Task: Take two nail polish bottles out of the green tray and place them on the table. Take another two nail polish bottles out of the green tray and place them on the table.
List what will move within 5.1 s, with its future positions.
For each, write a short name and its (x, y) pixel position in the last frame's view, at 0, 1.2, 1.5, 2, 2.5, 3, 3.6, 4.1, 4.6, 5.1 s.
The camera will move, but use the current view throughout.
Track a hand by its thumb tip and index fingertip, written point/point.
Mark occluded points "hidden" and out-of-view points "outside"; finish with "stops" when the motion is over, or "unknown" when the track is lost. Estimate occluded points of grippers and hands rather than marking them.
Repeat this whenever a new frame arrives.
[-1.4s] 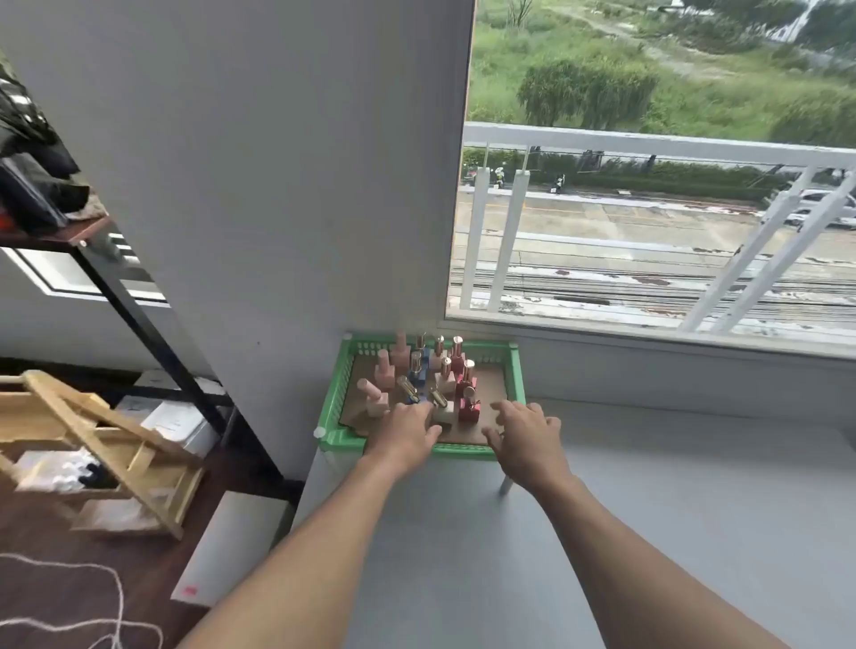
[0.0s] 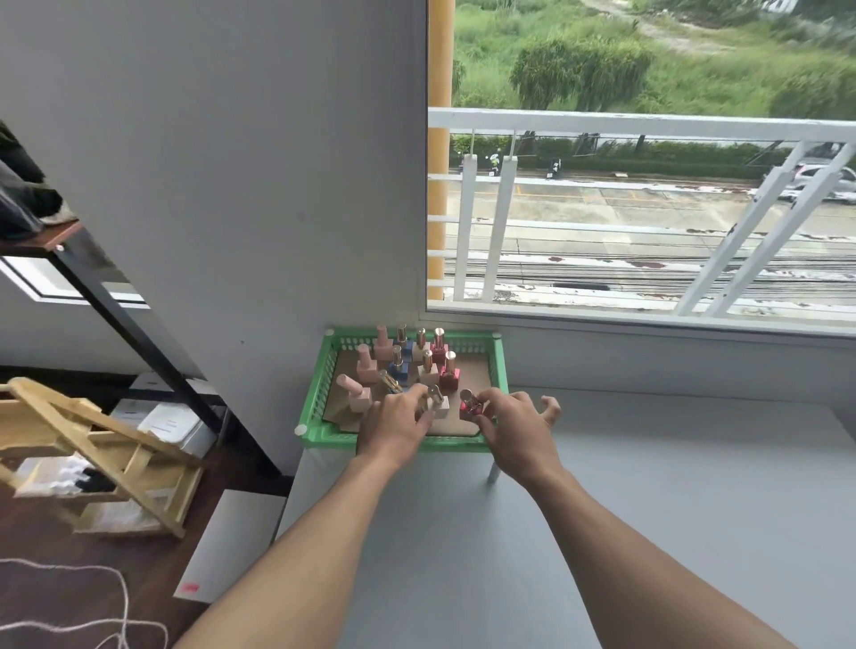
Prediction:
red nail polish bottle: (469, 407) (684, 637) outside outside stops
beige nail polish bottle: (437, 401) (632, 625) outside outside outside stops
left hand: (432, 403)/(427, 401) (627, 623)/(620, 612) outside outside outside (553, 568)/(549, 572) (392, 471)/(392, 478) (337, 423)/(329, 409) (357, 412)/(354, 393) (360, 402)/(362, 398)
right hand: (479, 410)/(477, 402) (706, 642)/(691, 625) outside outside outside (652, 605)/(629, 600) (485, 485)/(474, 486) (427, 431)/(426, 413) (406, 411)/(410, 386) (406, 409)/(404, 394)

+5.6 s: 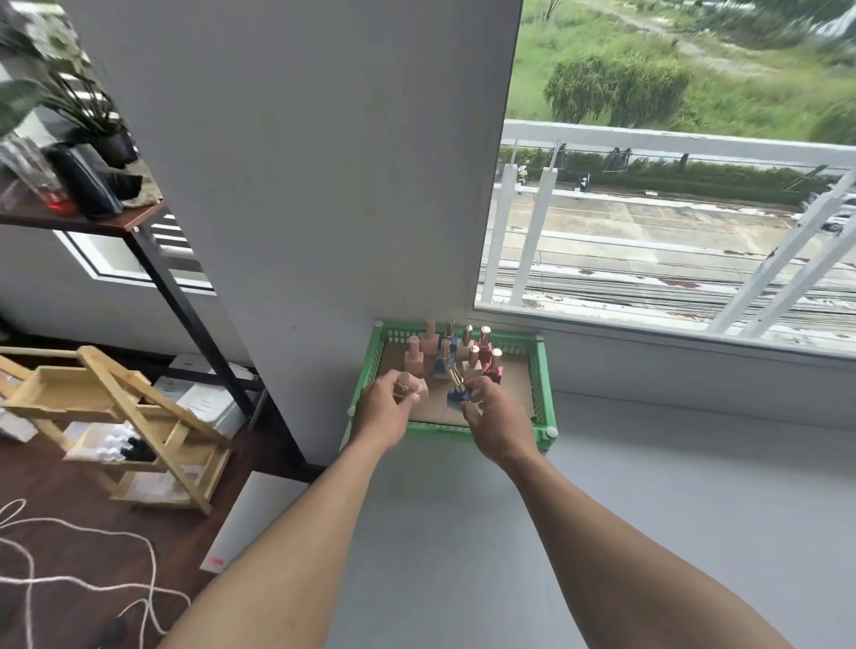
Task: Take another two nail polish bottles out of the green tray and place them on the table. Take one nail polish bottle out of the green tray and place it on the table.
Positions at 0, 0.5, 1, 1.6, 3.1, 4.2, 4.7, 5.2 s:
pink nail polish bottle: (413, 388) (433, 461) (444, 568) outside (503, 638) (515, 423) (516, 424) (513, 435)
blue nail polish bottle: (459, 392) (487, 466) (498, 578) outside outside stops
left hand: (415, 396)/(416, 391) (434, 465)/(437, 462) (437, 576)/(447, 575) outside (509, 647)/(508, 645) (522, 437)/(510, 418) (518, 431)/(510, 411) (516, 440)/(511, 426)
right hand: (463, 401)/(464, 389) (495, 479)/(488, 466) (517, 596)/(502, 579) outside outside/(569, 648) (560, 414)/(547, 378) (545, 410)/(540, 417) (541, 418)/(549, 427)

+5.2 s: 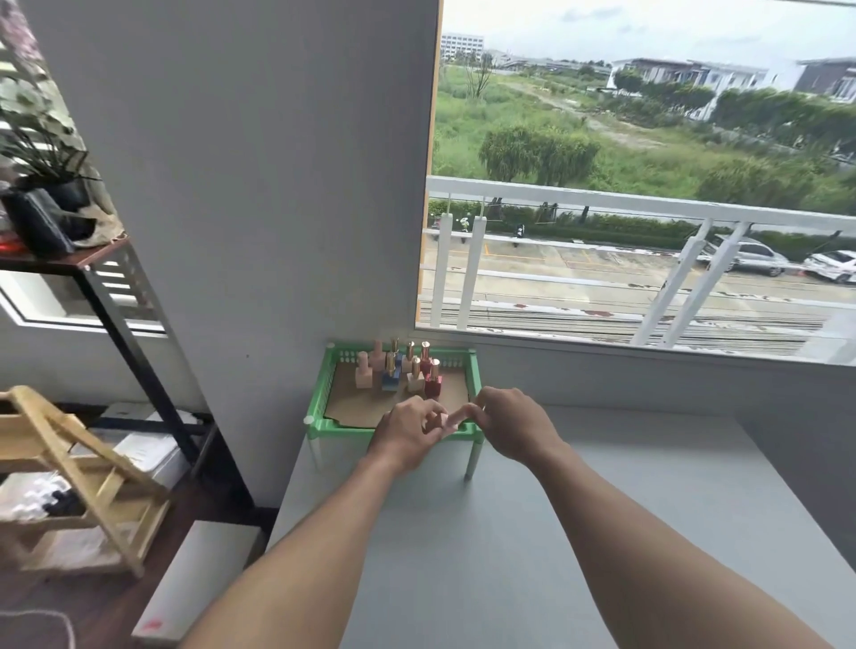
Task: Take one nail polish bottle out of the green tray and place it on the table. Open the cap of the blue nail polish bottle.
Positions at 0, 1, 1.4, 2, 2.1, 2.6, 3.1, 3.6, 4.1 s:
pink nail polish bottle: (448, 422) (451, 454) (447, 479) (432, 568) (429, 586) outside outside stops
left hand: (450, 426)/(447, 415) (454, 458)/(451, 448) (450, 485)/(449, 473) (428, 573)/(432, 557) (424, 592)/(429, 576) outside outside outside outside
right hand: (467, 402)/(476, 412) (469, 438)/(483, 447) (465, 462)/(479, 473) (451, 552)/(461, 552) (445, 566)/(460, 567) (426, 633)/(430, 636) outside outside outside

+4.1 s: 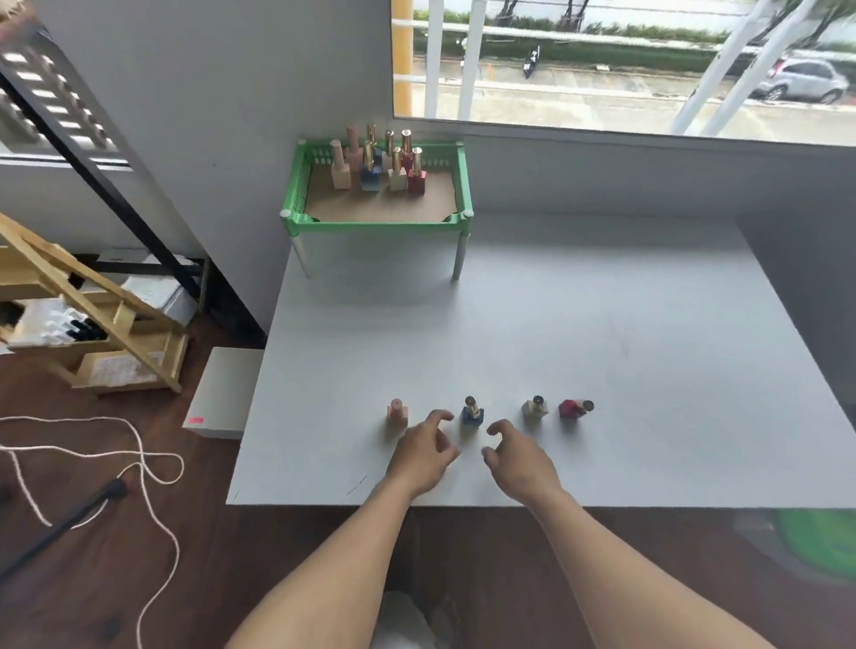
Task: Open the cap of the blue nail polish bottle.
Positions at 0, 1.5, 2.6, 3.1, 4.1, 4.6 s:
blue nail polish bottle: (472, 412) (499, 358) (510, 384) (500, 389) (486, 395) (485, 394)
left hand: (457, 448)/(456, 424) (507, 363)/(495, 365) (511, 391)/(508, 389) (505, 394)/(501, 394) (491, 398)/(482, 393) (488, 399)/(480, 394)
right hand: (487, 446)/(490, 430) (537, 336)/(521, 324) (541, 361)/(543, 361) (529, 363)/(539, 365) (514, 374)/(524, 376) (508, 378)/(517, 372)

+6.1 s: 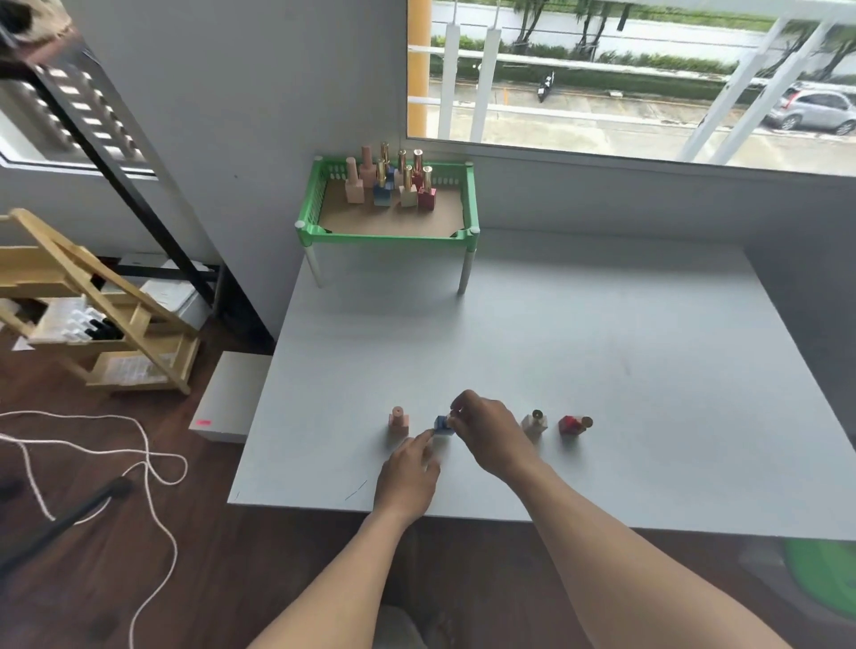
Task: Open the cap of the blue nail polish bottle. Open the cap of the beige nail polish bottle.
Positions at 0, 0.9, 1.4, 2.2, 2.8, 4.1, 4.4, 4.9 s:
beige nail polish bottle: (534, 423) (534, 423) (534, 423) (525, 447) (523, 446) (526, 449) (529, 451) (543, 451)
left hand: (432, 458)/(439, 429) (491, 465)/(486, 465) (534, 432)/(532, 408) (528, 446)/(527, 441) (523, 451)/(516, 445) (522, 451)/(521, 438) (526, 453)/(525, 442) (538, 454)/(537, 448)
right hand: (455, 415)/(456, 414) (527, 456)/(529, 473) (576, 458)/(577, 452) (551, 451)/(557, 417) (554, 439)/(542, 426) (551, 445)/(553, 433) (553, 442)/(560, 432) (568, 447)/(570, 439)

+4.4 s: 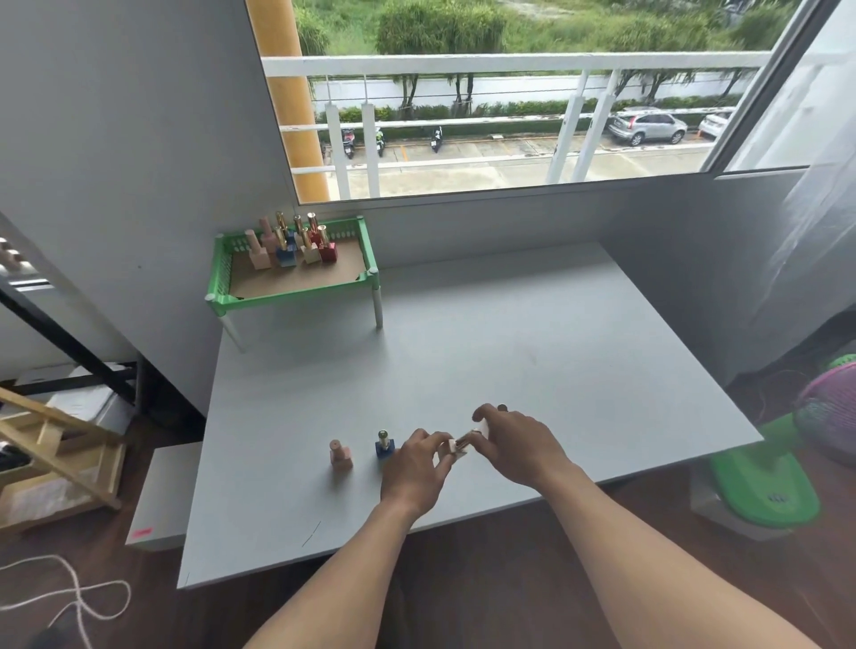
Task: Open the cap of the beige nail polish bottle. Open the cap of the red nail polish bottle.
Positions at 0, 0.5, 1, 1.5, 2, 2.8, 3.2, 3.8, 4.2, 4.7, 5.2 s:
beige nail polish bottle: (456, 446) (467, 442) (465, 442) (460, 440) (456, 444) (456, 447) (449, 449) (433, 436) stops
left hand: (454, 448)/(453, 440) (463, 446)/(463, 441) (463, 442)/(463, 435) (458, 442)/(459, 435) (453, 446)/(454, 438) (451, 453)/(453, 444) (437, 468)/(436, 449) (428, 459)/(427, 438) (429, 464)/(430, 471) (488, 450)/(485, 425) (496, 424)/(497, 406)
right hand: (469, 429)/(475, 420) (482, 429)/(485, 424) (480, 422)/(490, 426) (471, 425)/(479, 421) (466, 428)/(476, 430) (467, 434)/(465, 428) (456, 434)/(456, 434) (436, 426)/(435, 427) (449, 429)/(451, 429) (526, 445)/(524, 444) (537, 441)/(532, 439)

